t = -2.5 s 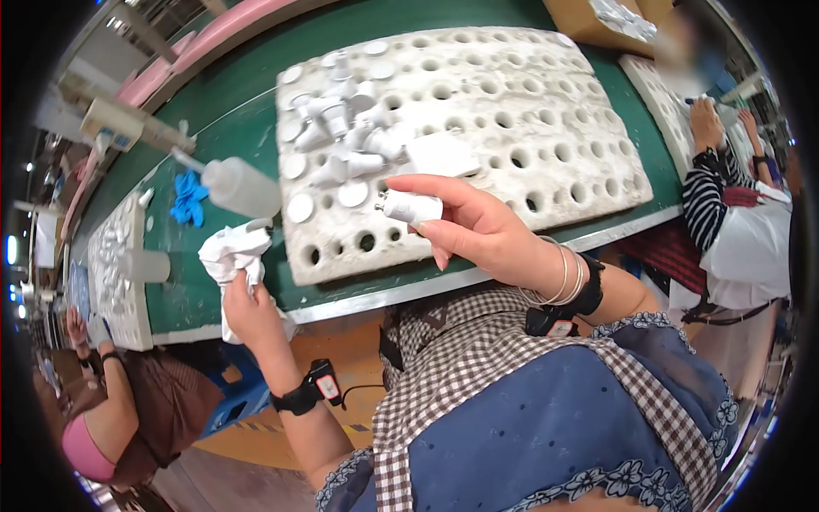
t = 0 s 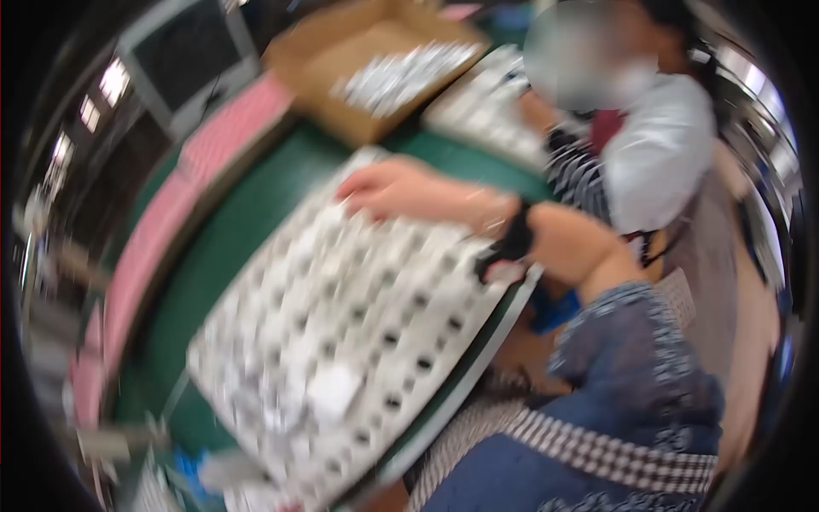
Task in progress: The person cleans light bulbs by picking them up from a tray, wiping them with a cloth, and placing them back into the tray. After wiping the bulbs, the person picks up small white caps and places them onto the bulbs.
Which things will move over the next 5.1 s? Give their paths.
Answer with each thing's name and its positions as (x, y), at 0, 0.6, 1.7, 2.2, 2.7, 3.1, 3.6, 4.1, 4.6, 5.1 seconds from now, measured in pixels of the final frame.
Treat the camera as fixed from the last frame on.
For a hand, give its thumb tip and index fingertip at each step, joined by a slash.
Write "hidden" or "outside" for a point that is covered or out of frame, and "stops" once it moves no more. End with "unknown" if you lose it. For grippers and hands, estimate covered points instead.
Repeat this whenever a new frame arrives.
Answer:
white sponge block: (333, 390) (333, 390) (327, 417) (348, 396) (321, 405) (321, 411) (337, 410) (346, 399) (320, 409) (358, 415)
white light bulb: hidden (248, 327) (376, 385) (365, 389) (365, 396) (362, 395) (363, 404) (368, 396) (373, 409) (386, 414)
left hand: (284, 509)/(284, 498) (362, 439)/(349, 436) (343, 426)/(313, 404) (368, 406)/(354, 389) (334, 407)/(326, 391) (335, 424)/(318, 408) (358, 427)/(337, 412) (368, 418)/(358, 402) (335, 427)/(326, 410) (372, 428)/(350, 407)
right hand: (349, 202)/(340, 203) (252, 334)/(233, 318) (385, 397)/(360, 378) (374, 396)/(331, 356) (377, 402)/(334, 354) (374, 406)/(343, 373) (368, 407)/(347, 389) (377, 410)/(339, 378) (382, 418)/(349, 376) (379, 394)/(347, 389)

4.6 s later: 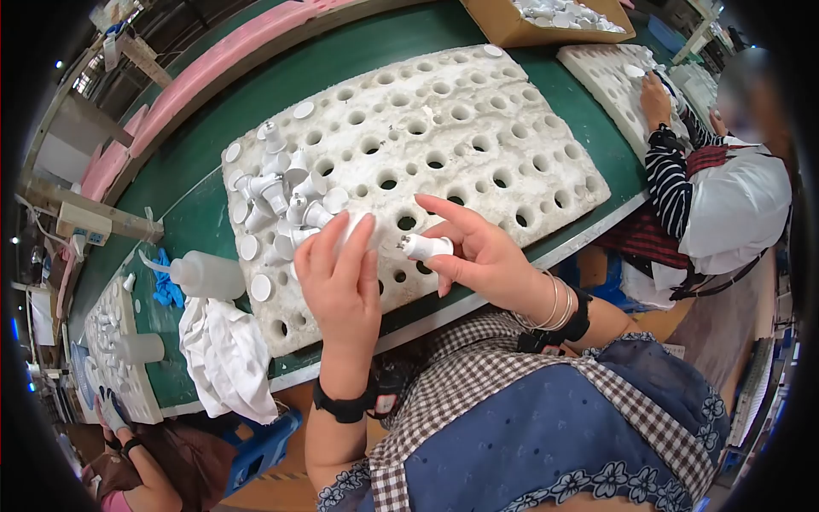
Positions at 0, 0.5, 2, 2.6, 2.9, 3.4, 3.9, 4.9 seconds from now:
white cloth: (225, 356) (225, 356) (225, 356) (243, 343) (278, 329) (197, 380) (195, 345) (195, 345)
white sponge block: (358, 233) (395, 259) (370, 220) (376, 225) (376, 225) (376, 225) (376, 225) (371, 268)
white light bulb: (427, 247) (435, 261) (426, 236) (311, 316) (328, 290) (360, 241) outside hidden
left hand: (370, 253)/(375, 225) (413, 270)/(402, 233) (386, 246)/(385, 216) (235, 375)/(227, 370) (301, 337)/(281, 326) (161, 399)/(153, 393) (221, 367)/(212, 359) (380, 297)/(375, 256)
right hand: (432, 261)/(417, 204) (443, 233)/(403, 219) (443, 220)/(402, 220) (334, 334)/(286, 258) (316, 355)/(260, 312) (368, 256)/(341, 227) outside (306, 126)/(315, 113)

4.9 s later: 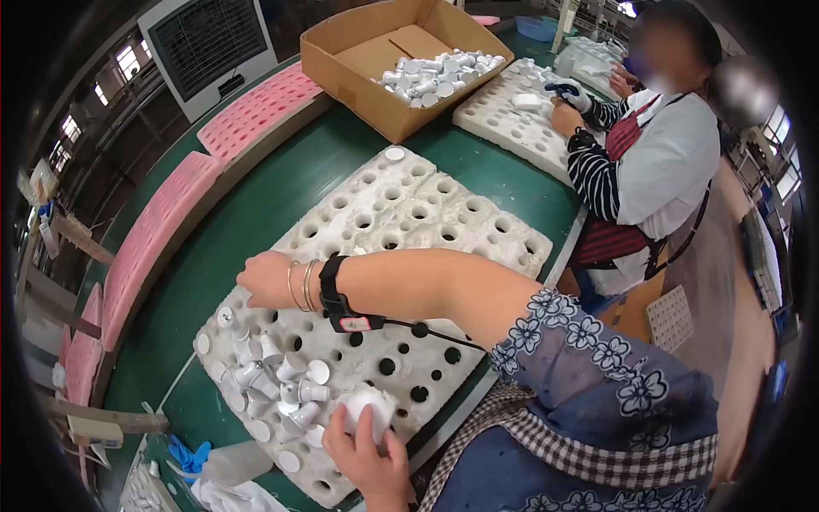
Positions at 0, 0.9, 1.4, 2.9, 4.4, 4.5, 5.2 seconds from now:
white sponge block: (366, 412) (361, 411) (348, 415) (370, 399) (332, 413) (362, 408) (355, 409)
white light bulb: (247, 276) (405, 357) (385, 387) (398, 380) (381, 405) (384, 400) (385, 397)
left hand: (384, 436)/(365, 412) (383, 425)/(362, 410) (367, 439)/(350, 421) (393, 425)/(364, 408) (362, 421)/(342, 407) (383, 421)/(366, 408) (376, 421)/(364, 408)
right hand: (255, 305)/(258, 288) (405, 363)/(383, 342) (395, 405)/(373, 382) (403, 395)/(384, 378) (393, 417)/(371, 397) (393, 408)/(373, 391) (398, 406)/(374, 390)

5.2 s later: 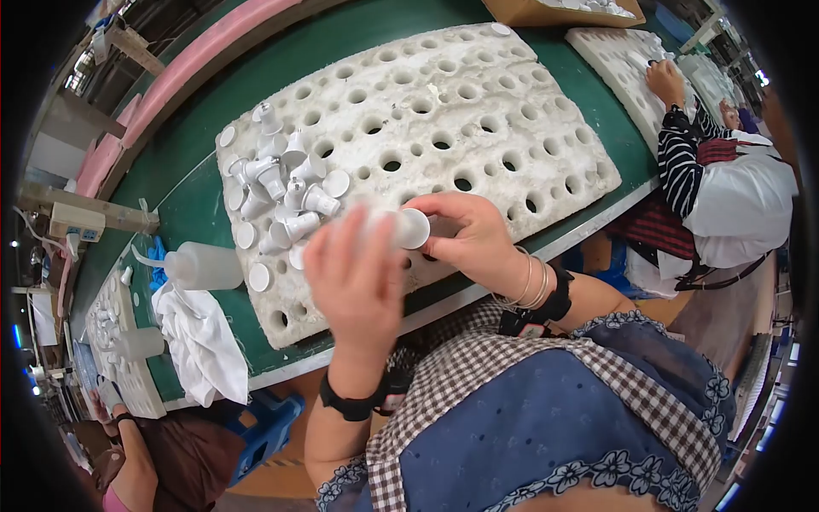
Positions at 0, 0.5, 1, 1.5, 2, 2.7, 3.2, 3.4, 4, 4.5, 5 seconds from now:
white cloth: (201, 343) (201, 343) (206, 359) (236, 356) (223, 360) (332, 311) (347, 298) (338, 315) (253, 363) (227, 339) (227, 339)
white sponge block: (371, 230) (373, 200) (373, 200) (373, 200) (373, 200) (373, 200) (373, 200) (373, 200) (373, 200) (376, 195) (419, 210)
white light bulb: (411, 229) (425, 226) (315, 334) (314, 334) (304, 333) (341, 320) (371, 310) (375, 282) (446, 231) (451, 224) (453, 224)
left hand: (391, 248)/(388, 221) (272, 289)/(252, 265) (228, 369)/(227, 362) (282, 323)/(281, 302) (231, 336)/(214, 336) (303, 303)/(304, 288) (335, 291)/(319, 275) (322, 303)/(308, 283) (192, 374)/(174, 375) (379, 227)/(361, 206) (420, 245)/(437, 206)
right hand: (420, 247)/(403, 215) (417, 245)/(409, 215) (334, 352)/(316, 332) (324, 341)/(315, 327) (314, 347)/(296, 329) (348, 330)/(333, 315) (384, 318)/(361, 299) (388, 300)/(362, 276) (439, 251)/(416, 236) (445, 258)/(449, 211) (450, 249)/(443, 217)

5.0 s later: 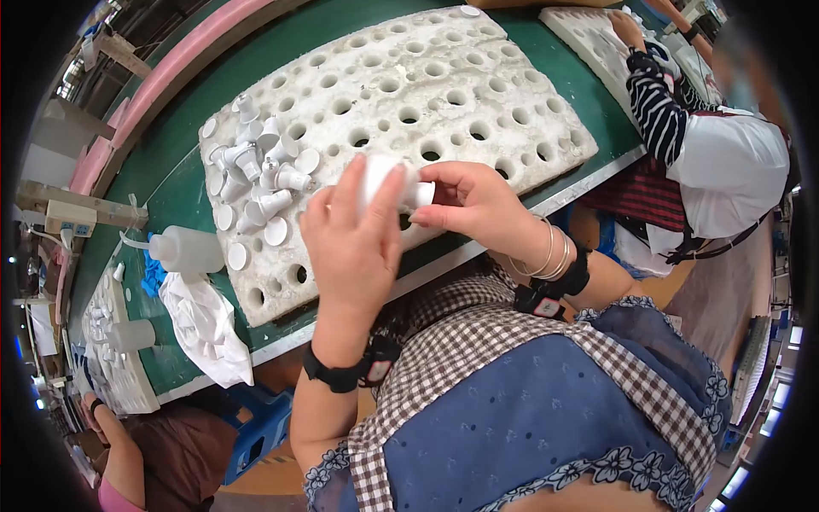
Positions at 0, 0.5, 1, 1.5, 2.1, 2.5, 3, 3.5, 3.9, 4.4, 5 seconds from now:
white sponge block: (383, 183) (331, 180) (351, 192) (330, 190) (359, 189) (357, 208) (328, 196) (355, 192) (349, 186) (338, 166) (354, 190)
white light bulb: (417, 195) (415, 190) (402, 196) (400, 197) (407, 203) (403, 212) (384, 194) (394, 196) (400, 195) (401, 191) (319, 255)
left hand: (382, 216)/(395, 173) (335, 205)/(327, 160) (374, 191)/(357, 169) (340, 203)/(339, 172) (373, 209)/(377, 178) (385, 214)/(366, 183) (308, 203)/(304, 172) (368, 207)/(370, 181) (362, 211)/(373, 179) (348, 187)/(351, 156) (216, 324)/(197, 322)
right hand: (414, 220)/(408, 189) (436, 165)/(397, 179) (406, 206)/(385, 174) (401, 226)/(391, 187) (413, 180)/(386, 200) (409, 185)/(379, 214) (396, 193)/(375, 189) (405, 179)/(378, 184) (411, 172)/(390, 197) (414, 170)/(390, 187) (338, 277)/(304, 206)

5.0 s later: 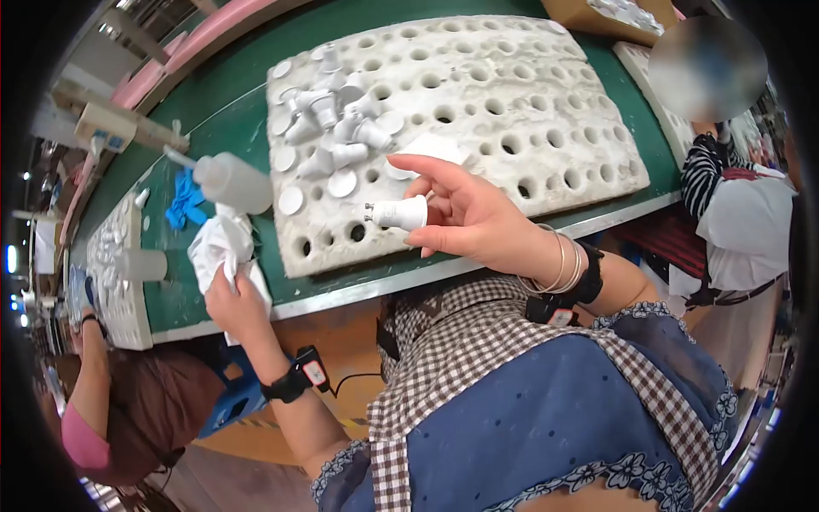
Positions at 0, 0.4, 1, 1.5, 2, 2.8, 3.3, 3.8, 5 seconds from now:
white cloth: (227, 256) (324, 223) (205, 280) (223, 271) stops
white sponge block: (433, 152) (433, 152) (433, 152) (433, 152) (433, 152) (427, 174) (425, 173) (424, 172) (425, 137)
white light bulb: (399, 214) (389, 223) (373, 237) (575, 74) hidden hidden hidden hidden hidden
white light bulb: (389, 123) (389, 123) (389, 123) (389, 123) (389, 123) hidden hidden hidden (468, 168)
left hand: (240, 270)/(220, 264) (354, 265)/(322, 241) (188, 292)/(175, 290) (303, 267)/(306, 255) (395, 238)/(403, 224) (431, 217)/(416, 178) unknown
right hand: (416, 240)/(392, 161) (360, 271)/(331, 193) (389, 259)/(354, 189) (582, 77)/(566, 72) (556, 36)/(543, 34) (403, 128)/(385, 111) unknown

